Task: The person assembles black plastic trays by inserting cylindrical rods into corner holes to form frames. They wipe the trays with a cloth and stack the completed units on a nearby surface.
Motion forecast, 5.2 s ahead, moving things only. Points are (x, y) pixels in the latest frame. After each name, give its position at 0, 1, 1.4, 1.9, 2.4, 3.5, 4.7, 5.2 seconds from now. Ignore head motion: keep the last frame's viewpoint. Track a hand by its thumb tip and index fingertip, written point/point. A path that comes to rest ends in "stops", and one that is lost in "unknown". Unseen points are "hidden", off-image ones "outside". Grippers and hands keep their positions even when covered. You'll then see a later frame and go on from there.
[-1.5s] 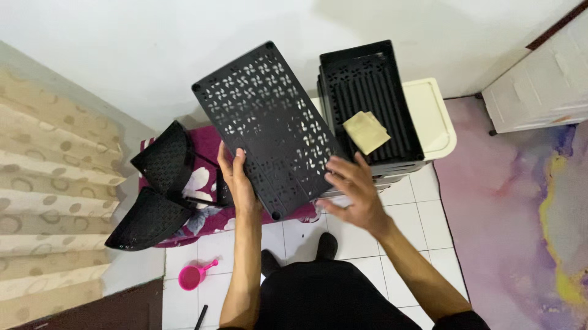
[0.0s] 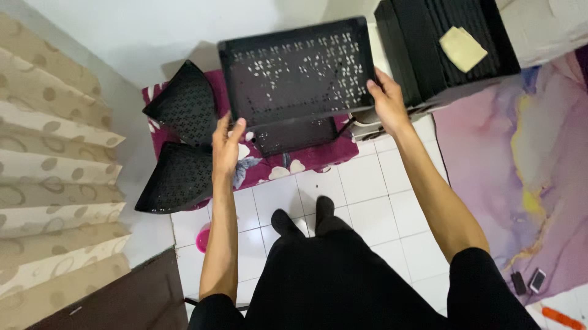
black perforated rectangular tray: (297, 73) (298, 100) (297, 102) (297, 103) (294, 100) (287, 101) (328, 115) (336, 111)
black tray with four corner rods: (296, 134) (296, 134) (296, 134) (296, 134) (296, 134) (296, 134) (247, 146) (250, 139)
left hand: (241, 119)/(230, 108) (253, 137)/(248, 129) (251, 137)/(245, 131) (253, 139)/(246, 131) (248, 136)/(246, 129) (248, 153)/(247, 144) (315, 145)/(315, 131) (329, 147)/(326, 140)
right hand: (368, 80)/(365, 64) (357, 106)/(355, 92) (353, 106)/(352, 96) (358, 106)/(353, 98) (349, 129)/(353, 107) (259, 148)/(246, 129) (337, 132)/(344, 121) (345, 138)/(348, 131)

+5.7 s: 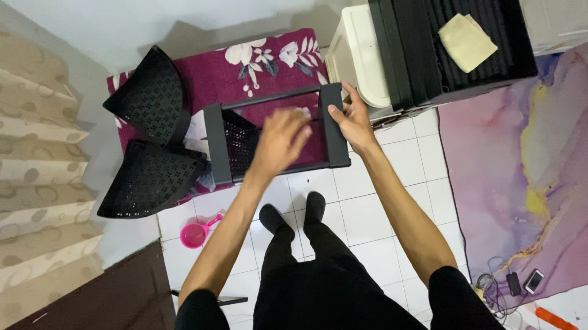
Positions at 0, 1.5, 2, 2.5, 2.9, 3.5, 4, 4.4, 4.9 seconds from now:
black perforated rectangular tray: (334, 126) (323, 114) (320, 114) (319, 117) (340, 132) (322, 90) (312, 110) (314, 111) (316, 102)
black tray with four corner rods: (230, 144) (216, 143) (215, 144) (214, 147) (237, 152) (219, 113) (228, 130) (232, 132) (230, 127)
left hand: (307, 133)/(305, 120) (296, 104)/(300, 88) (295, 106)/(298, 90) (297, 108)/(299, 94) (300, 151)/(298, 143) (295, 163)/(292, 157) (288, 169)/(286, 162) (226, 115)/(203, 109) (230, 113)/(215, 112)
right hand: (330, 107)/(341, 80) (324, 111)/(332, 83) (323, 112)/(330, 82) (321, 117)/(327, 86) (357, 114)/(348, 110) (330, 113)/(328, 99) (321, 131)/(320, 118) (321, 117)/(321, 115) (311, 90)/(315, 86)

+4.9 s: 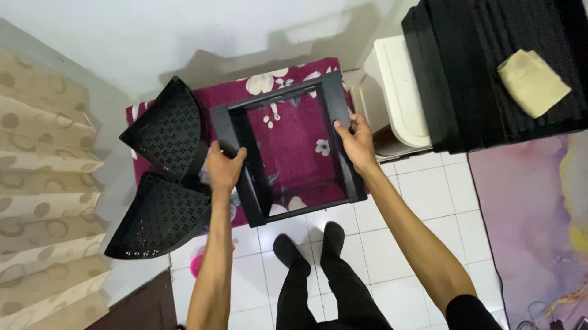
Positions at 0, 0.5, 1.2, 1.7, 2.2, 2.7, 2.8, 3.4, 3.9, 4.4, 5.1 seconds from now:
black perforated rectangular tray: (342, 138) (332, 115) (335, 129) (333, 129) (342, 127) (345, 164) (344, 166) (345, 163) (344, 152) (354, 133) (448, 201)
black tray with four corner rods: (243, 165) (224, 139) (234, 157) (232, 156) (229, 148) (234, 172) (234, 174) (233, 173) (241, 161) (254, 179) (177, 220)
left hand: (243, 151)/(226, 149) (245, 176)/(196, 163) (323, 180)/(313, 177) (328, 177)/(316, 175) (306, 98)/(300, 87) (316, 160)/(307, 152) (318, 162)/(308, 153) (323, 168)/(312, 158) (328, 183)/(320, 171) (295, 122)/(282, 94) (373, 221)/(357, 184)
right hand: (337, 125)/(340, 120) (335, 156)/(336, 148) (351, 145)/(339, 143) (346, 149)/(334, 145) (339, 89)/(338, 79) (344, 154)/(344, 142) (340, 158)/(343, 148) (339, 166)/(345, 151) (344, 140)/(341, 134) (362, 183)/(357, 159) (568, 220)/(518, 128)

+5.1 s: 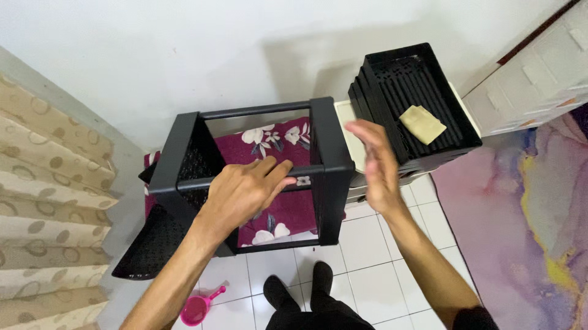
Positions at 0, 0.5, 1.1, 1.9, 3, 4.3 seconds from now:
black perforated rectangular tray: (332, 170) (327, 181) (327, 181) (343, 228) (340, 243) (343, 181)
black tray with four corner rods: (191, 179) (190, 186) (199, 191) (222, 268) (203, 258) (228, 220)
left hand: (295, 183)/(286, 165) (300, 189)/(290, 171) (299, 206)/(293, 189) (291, 210)/(277, 199) (304, 228)/(283, 219) (221, 192)/(197, 163)
right hand: (370, 164)/(352, 130) (337, 145)/(320, 173) (325, 149)/(321, 143) (369, 179)/(351, 169) (355, 182)/(334, 183) (351, 228)/(340, 197)

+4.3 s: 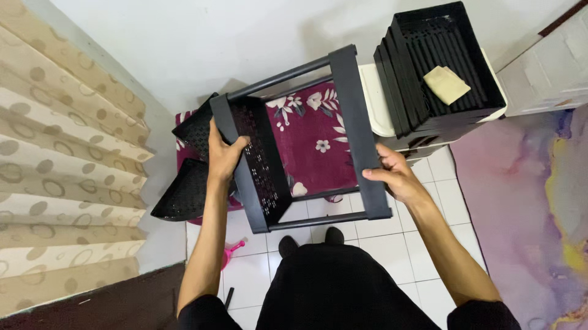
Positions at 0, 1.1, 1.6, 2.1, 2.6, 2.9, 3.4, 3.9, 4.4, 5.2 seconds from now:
black perforated rectangular tray: (360, 133) (366, 150) (377, 133) (346, 93) (354, 119) (351, 127) (354, 131) (346, 165) (340, 127) (324, 85)
black tray with four corner rods: (253, 163) (249, 166) (260, 117) (249, 119) (243, 140) (240, 143) (236, 142) (258, 195) (268, 171) (226, 123)
left hand: (247, 139)/(225, 112) (239, 140)/(221, 125) (261, 170)/(239, 141) (239, 143)/(227, 134) (207, 136)/(236, 140) (206, 129)/(234, 136) (328, 188)/(323, 171) (299, 145)/(293, 141) (276, 123)/(276, 123) (314, 166)/(306, 156)
right hand: (364, 176)/(356, 148) (357, 97)/(360, 108) (399, 36)/(395, 53) (358, 135)/(354, 125) (362, 111)/(357, 119) (361, 111)/(357, 117) (358, 71)/(355, 83) (329, 130)/(324, 128) (332, 135)/(337, 105) (337, 115)/(340, 125)

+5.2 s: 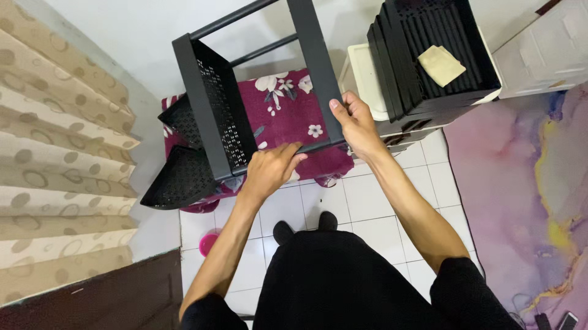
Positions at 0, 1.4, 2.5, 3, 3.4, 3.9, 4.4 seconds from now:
black perforated rectangular tray: (318, 69) (291, 89) (316, 178) (381, 221) (449, 245) (476, 214) (421, 188)
black tray with four corner rods: (215, 110) (302, 145) hidden hidden hidden hidden hidden
left hand: (307, 155)/(299, 144) (203, 103)/(201, 87) (264, 215)/(235, 200) (331, 256)/(302, 240) (392, 275)/(373, 254) (434, 242)/(419, 220) (393, 205)/(386, 192)
right hand: (332, 101)/(334, 111) (363, 82)/(362, 61) (370, 194)/(395, 152) (433, 235)/(461, 199) (501, 264)/(528, 233) (521, 232)/(532, 205) (447, 196)/(456, 180)

